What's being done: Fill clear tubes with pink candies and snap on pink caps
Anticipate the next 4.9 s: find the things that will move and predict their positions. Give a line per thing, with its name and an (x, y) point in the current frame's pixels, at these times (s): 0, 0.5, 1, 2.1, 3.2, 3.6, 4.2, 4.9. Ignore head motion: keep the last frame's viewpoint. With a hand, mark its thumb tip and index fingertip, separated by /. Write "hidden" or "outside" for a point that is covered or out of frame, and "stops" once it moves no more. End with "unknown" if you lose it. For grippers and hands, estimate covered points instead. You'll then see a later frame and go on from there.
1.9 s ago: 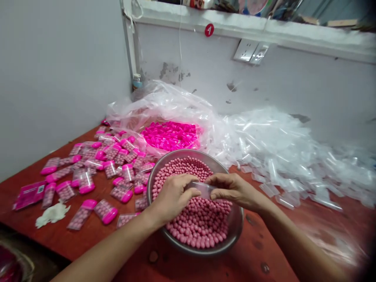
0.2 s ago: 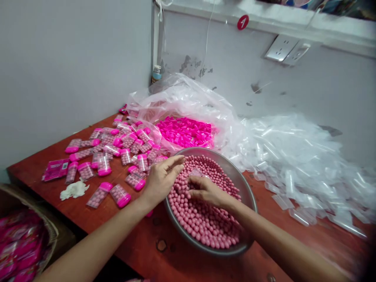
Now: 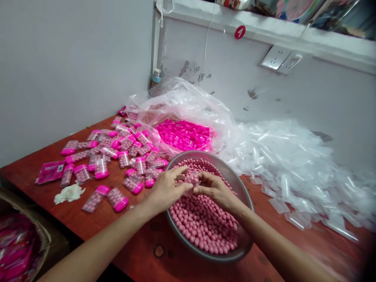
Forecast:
clear plastic tube: (192, 180) (198, 183) (199, 181) (190, 171) (191, 175) (196, 180) (192, 181) (192, 184)
pink cap: hidden hidden hidden hidden (199, 176) (204, 177) (198, 179) (201, 184)
left hand: (190, 182)/(192, 167) (196, 185)/(204, 182) (196, 183)/(203, 181) (190, 173)/(193, 167) (193, 176)/(198, 173) (196, 183)/(202, 175) (193, 180)/(199, 172) (196, 184)/(203, 179)
right hand: (194, 189)/(195, 182) (202, 189)/(198, 180) (211, 187)/(211, 190) (192, 132)/(193, 133) (201, 172)/(194, 164) (208, 182)/(203, 169) (205, 187)/(200, 175) (202, 181)/(198, 177)

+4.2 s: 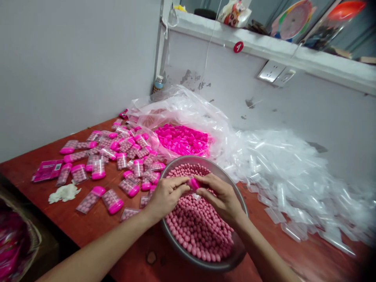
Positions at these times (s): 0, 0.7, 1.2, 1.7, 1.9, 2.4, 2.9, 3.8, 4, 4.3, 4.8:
clear plastic tube: (196, 196) hidden hidden (198, 192) (197, 192) (185, 193) (188, 183) (194, 186) (194, 186) (195, 186) (191, 182)
pink cap: (194, 183) (196, 188) (193, 191) hidden hidden hidden hidden hidden hidden hidden hidden
left hand: (189, 184)/(195, 177) (191, 189)/(198, 184) (190, 191)/(198, 183) unknown
right hand: (200, 192)/(196, 180) (197, 185)/(193, 182) (195, 186)/(194, 184) (203, 187)/(203, 185) (197, 192)/(203, 191) (188, 202)/(183, 196) (207, 193)/(202, 191) (203, 192)/(199, 179) (202, 192)/(197, 182) (209, 181)/(205, 174) (203, 157)/(201, 155)

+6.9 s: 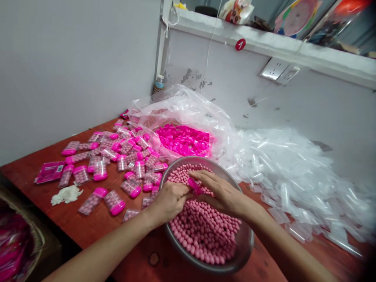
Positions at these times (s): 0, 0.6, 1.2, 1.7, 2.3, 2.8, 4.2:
clear plastic tube: (188, 192) (187, 179) (163, 148) hidden hidden hidden hidden
clear plastic tube: hidden hidden (192, 182) (190, 179) (183, 184) (194, 181) (191, 180)
pink cap: (195, 186) (192, 170) (167, 141) hidden hidden hidden hidden
left hand: (190, 194)/(194, 202) (186, 178)/(193, 174) (166, 152)/(165, 145) (186, 180)/(193, 175) (179, 176)/(186, 171) (192, 183)/(198, 184) (190, 179)/(194, 175)
right hand: (197, 195)/(189, 182) (185, 190)/(194, 163) (201, 173)/(202, 165) (192, 180)/(193, 180) (187, 189)/(184, 192) (197, 189)/(197, 176) (196, 135)/(196, 135)

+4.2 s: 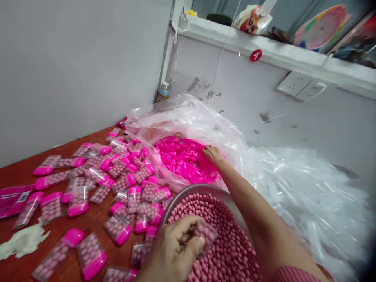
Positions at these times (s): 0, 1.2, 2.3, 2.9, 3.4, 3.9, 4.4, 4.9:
clear plastic tube: (204, 234) (203, 258) (178, 204) hidden hidden hidden hidden hidden
clear plastic tube: hidden hidden hidden (311, 271) (222, 235) (200, 243) (214, 246) (213, 258)
pink cap: hidden (220, 272) (182, 189) hidden hidden hidden hidden hidden
left hand: (205, 240)/(210, 228) (209, 267)/outside (179, 203)/(175, 190) (206, 239)/(202, 214) (201, 233)/(200, 214) (198, 232)/(197, 208) (208, 247)/(217, 237) (210, 259)/(224, 252)
right hand: (203, 153)/(203, 151) (221, 281)/(206, 242) (246, 260)/(262, 220) (306, 270)/(312, 274) (230, 237)/(224, 238) (201, 253)/(196, 243) (224, 260)/(216, 240) (218, 271)/(219, 264)

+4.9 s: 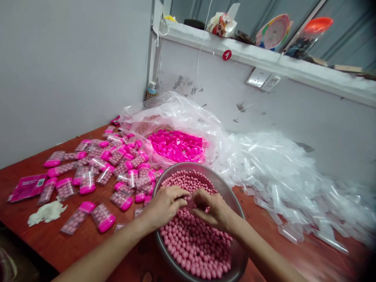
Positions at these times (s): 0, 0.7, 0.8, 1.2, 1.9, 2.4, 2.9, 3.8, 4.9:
clear plastic tube: (190, 201) (190, 196) (190, 196) (191, 195) (182, 185) (183, 183) (185, 191) (182, 190) hidden
pink cap: hidden hidden hidden hidden hidden (191, 167) (201, 185) (189, 182) hidden
left hand: (187, 200)/(197, 195) (186, 196)/(194, 191) (186, 195)/(194, 191) (185, 195)/(192, 188) (182, 183)/(186, 181) (182, 184)/(188, 182) (185, 192)/(191, 189) (182, 184)/(187, 177) unknown
right hand: (194, 208)/(194, 204) (195, 204)/(197, 196) (194, 206)/(193, 196) (198, 204)/(203, 200) (174, 139)/(178, 139) (189, 162)/(185, 154) (199, 191)/(196, 182) (207, 195)/(201, 180) (252, 190)/(245, 186)

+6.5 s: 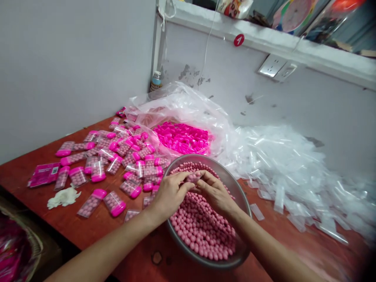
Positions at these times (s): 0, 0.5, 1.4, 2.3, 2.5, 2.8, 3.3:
clear plastic tube: (193, 179) (199, 185) (192, 177) (186, 174) (190, 175) (190, 178) (192, 190)
pink cap: hidden hidden hidden (192, 180) (199, 176) (197, 177) (198, 190)
left hand: (191, 182)/(196, 174) (196, 186)/(203, 187) (192, 179)/(198, 173) (189, 174)/(191, 172) (188, 177)/(194, 175) (190, 181)/(197, 176) (192, 192)/(201, 188)
right hand: (198, 180)/(195, 178) (209, 192)/(206, 189) (186, 137)/(189, 140) (197, 178)/(194, 170) (199, 177)/(199, 171) (202, 180)/(195, 171) (206, 195)/(192, 185)

